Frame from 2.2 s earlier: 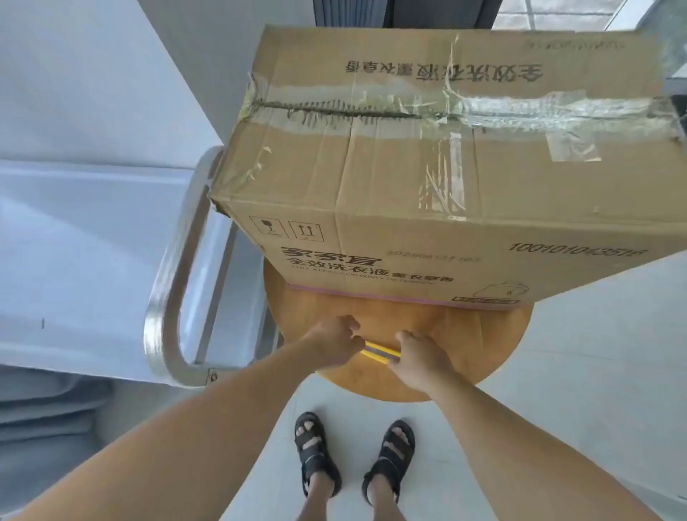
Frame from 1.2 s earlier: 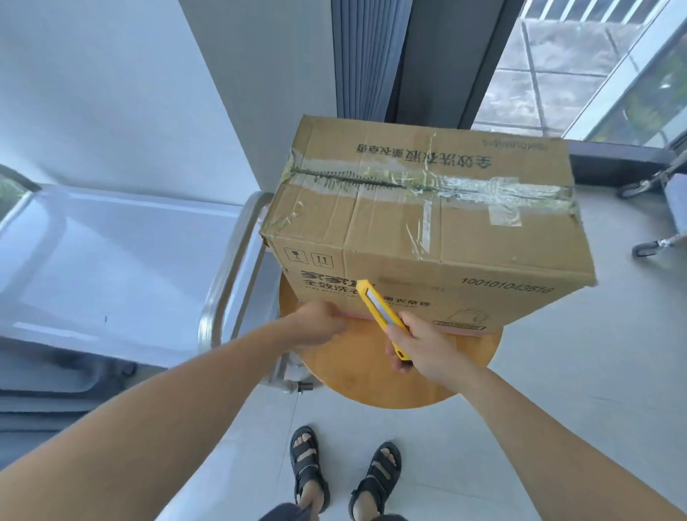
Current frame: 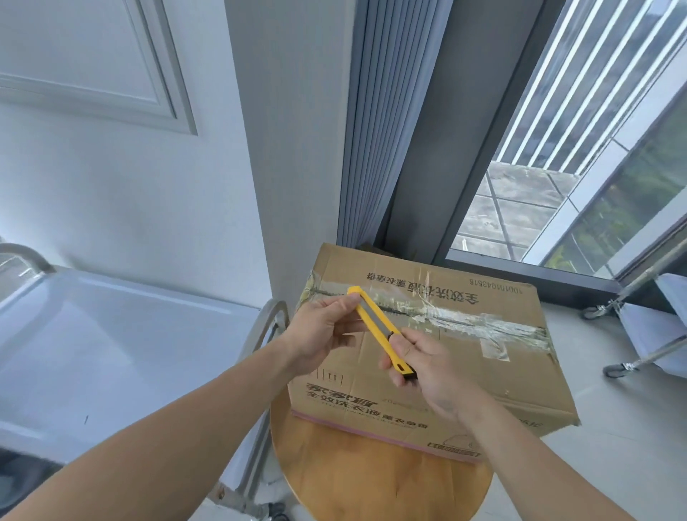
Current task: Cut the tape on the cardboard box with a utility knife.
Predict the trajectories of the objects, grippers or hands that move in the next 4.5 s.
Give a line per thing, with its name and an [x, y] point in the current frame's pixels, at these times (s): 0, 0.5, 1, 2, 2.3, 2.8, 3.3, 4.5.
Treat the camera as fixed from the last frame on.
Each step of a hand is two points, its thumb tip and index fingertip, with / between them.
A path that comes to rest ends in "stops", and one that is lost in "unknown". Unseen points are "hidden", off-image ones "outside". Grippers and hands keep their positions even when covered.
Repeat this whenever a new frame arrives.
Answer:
yellow utility knife: [382, 332] [358, 294] [352, 284] [308, 293] [303, 289] stops
left hand: [357, 298]/[370, 309] [340, 262]/[350, 274] [327, 263]/[333, 283] [318, 262]/[315, 267] [319, 262]/[312, 274] [322, 267]/[312, 276] [322, 267]/[314, 276] [322, 266]/[317, 271]
right hand: [391, 339]/[379, 345] [363, 292]/[355, 303] [347, 275]/[341, 284] [308, 298]/[306, 304] [305, 296]/[298, 299] [304, 294]/[296, 295] [303, 296]/[296, 300] [308, 298]/[299, 300]

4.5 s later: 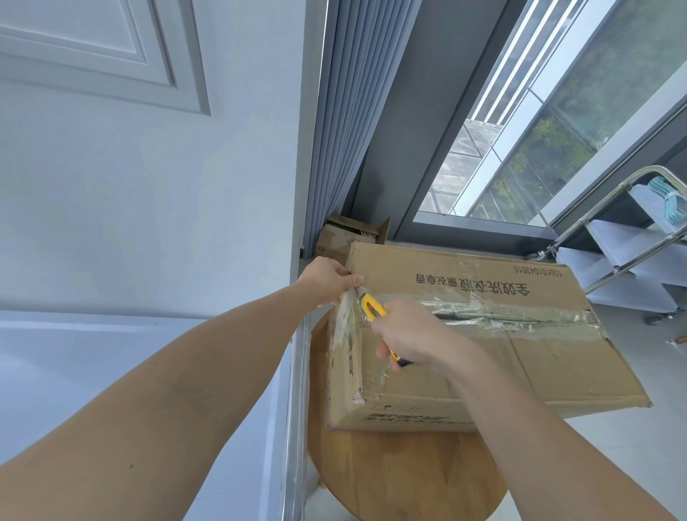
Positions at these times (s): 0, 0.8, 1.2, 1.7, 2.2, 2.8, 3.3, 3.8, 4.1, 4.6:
yellow utility knife: [381, 322] [374, 316] [373, 316] [374, 318] [374, 332] [411, 320] [409, 309] [404, 308] [403, 303] [406, 296]
large taped cardboard box: [477, 337] [476, 338] [476, 339] [476, 338] [474, 337] [473, 339] [484, 341] [473, 336] [473, 333] [464, 325]
left hand: [364, 275]/[349, 278] [364, 276]/[349, 281] [363, 275]/[349, 280] [364, 275]/[350, 284] [362, 274]/[349, 284] [357, 275]/[350, 285] [369, 331]/[352, 330] [360, 335]/[350, 336] [369, 321]/[360, 339] [364, 310]/[353, 333]
right hand: [385, 331]/[384, 341] [377, 324]/[379, 332] [376, 325]/[378, 334] [386, 330]/[380, 336] [376, 337]/[381, 345] [411, 324]/[409, 329] [421, 324]/[402, 316] [412, 313]/[399, 316] [411, 302]/[405, 313] [415, 302]/[410, 309]

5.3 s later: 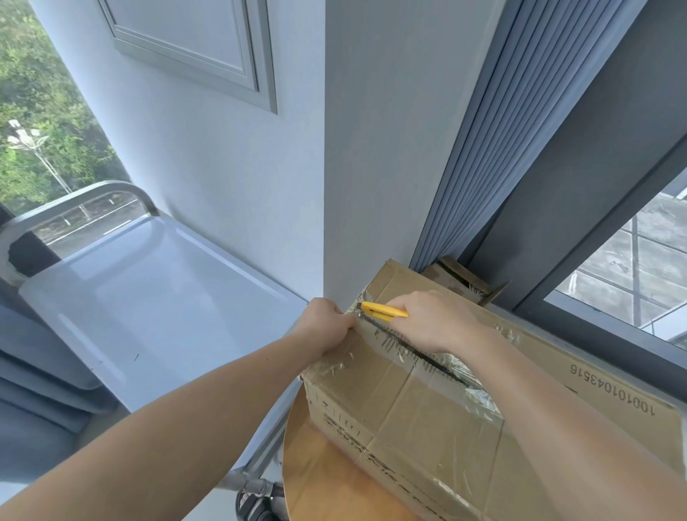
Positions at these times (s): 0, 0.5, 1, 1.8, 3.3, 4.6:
yellow utility knife: [388, 312] [384, 316] [400, 328] [418, 340] [524, 403] [620, 459]
large taped cardboard box: [483, 400] [484, 399] [480, 405] [478, 409] [480, 416] [483, 427]
left hand: [353, 318]/[336, 323] [353, 317]/[340, 326] [349, 317]/[340, 328] [367, 331]/[374, 330] [463, 386]/[461, 376] [556, 460]/[546, 436]
right hand: [400, 320]/[399, 330] [401, 322]/[395, 331] [421, 336]/[419, 344] [439, 344]/[443, 352] [551, 410]/[551, 420] [657, 469]/[667, 484]

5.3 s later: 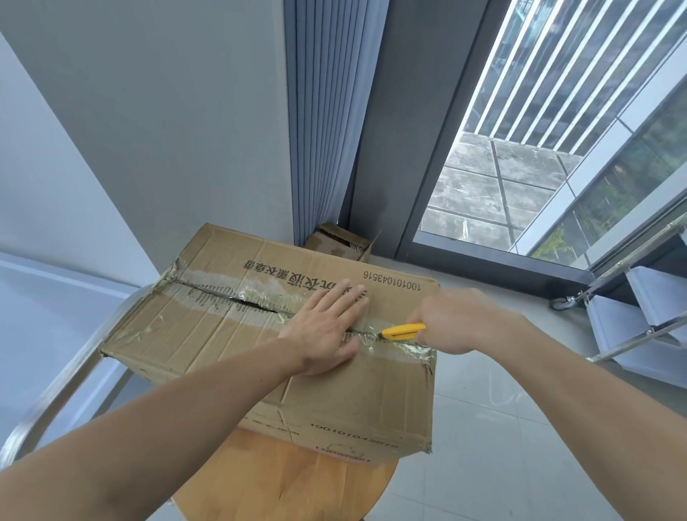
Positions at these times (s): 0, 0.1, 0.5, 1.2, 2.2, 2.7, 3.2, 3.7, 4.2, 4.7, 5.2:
yellow utility knife: [406, 331] [409, 332] [431, 334] [449, 340] [468, 364] [452, 356] [456, 360] [451, 360] [449, 367] [454, 384] [453, 353]
large taped cardboard box: [288, 337] [286, 337] [287, 338] [288, 338] [278, 333] [277, 331] stops
left hand: [359, 334]/[366, 295] [362, 335]/[370, 297] [362, 335]/[370, 298] [384, 343]/[389, 306] [405, 351]/[397, 341] [416, 359]/[435, 316] [418, 351]/[441, 322] [414, 347]/[436, 323] [415, 348]/[438, 323] [416, 345]/[437, 322] [412, 346]/[428, 312]
right hand: [427, 329]/[427, 336] [428, 329]/[430, 336] [453, 328]/[452, 337] [470, 336]/[468, 343] [471, 364]/[472, 377] [468, 372]/[462, 380] [463, 368]/[463, 386] [459, 373]/[456, 387] [466, 392]/[461, 396] [467, 397]/[467, 410] [462, 364]/[459, 380]

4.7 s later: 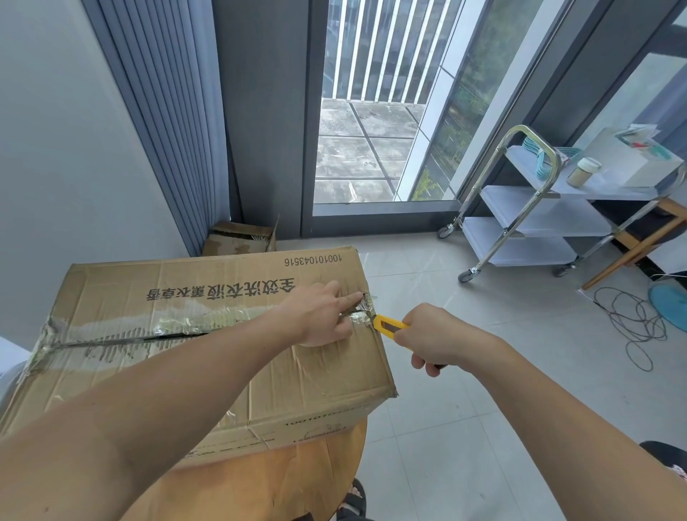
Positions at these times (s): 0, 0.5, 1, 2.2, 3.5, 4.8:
yellow utility knife: [395, 330] [386, 304] [390, 318] [348, 312] [291, 430] [240, 364]
large taped cardboard box: [209, 351] [210, 351] [209, 351] [222, 368] [205, 427] [230, 424]
left hand: [354, 310]/[364, 282] [350, 313]/[353, 277] [352, 312]/[355, 277] [250, 341]/[222, 337] [185, 493]/[210, 441] [196, 421]/[192, 442]
right hand: [409, 336]/[411, 346] [396, 311]/[397, 325] [403, 326]/[404, 338] [354, 314]/[343, 322] [297, 441]/[285, 423] [237, 371]/[278, 373]

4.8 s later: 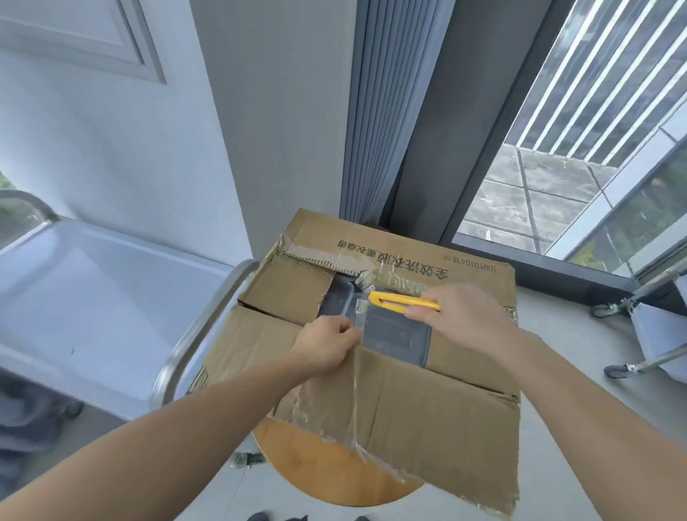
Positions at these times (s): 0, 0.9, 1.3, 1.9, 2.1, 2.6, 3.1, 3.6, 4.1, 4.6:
yellow utility knife: [408, 303] [402, 321] [411, 295] [389, 310] [378, 316] [386, 312] [402, 297] [403, 318] [401, 301] [415, 314]
left hand: [356, 334]/[347, 348] [352, 326]/[355, 340] [353, 328]/[355, 339] [351, 328]/[349, 342] [348, 330]/[347, 342] [347, 328]/[345, 339] [346, 332]/[342, 341] [351, 317]/[344, 337] [350, 322]/[342, 340] [370, 417]/[373, 417]
right hand: [405, 306]/[434, 322] [399, 324]/[420, 323] [408, 294]/[438, 302] [396, 305]/[417, 312] [383, 309]/[399, 315] [389, 307]/[406, 311] [408, 301]/[417, 320] [399, 321]/[425, 327] [401, 303]/[424, 301] [420, 306]/[430, 339]

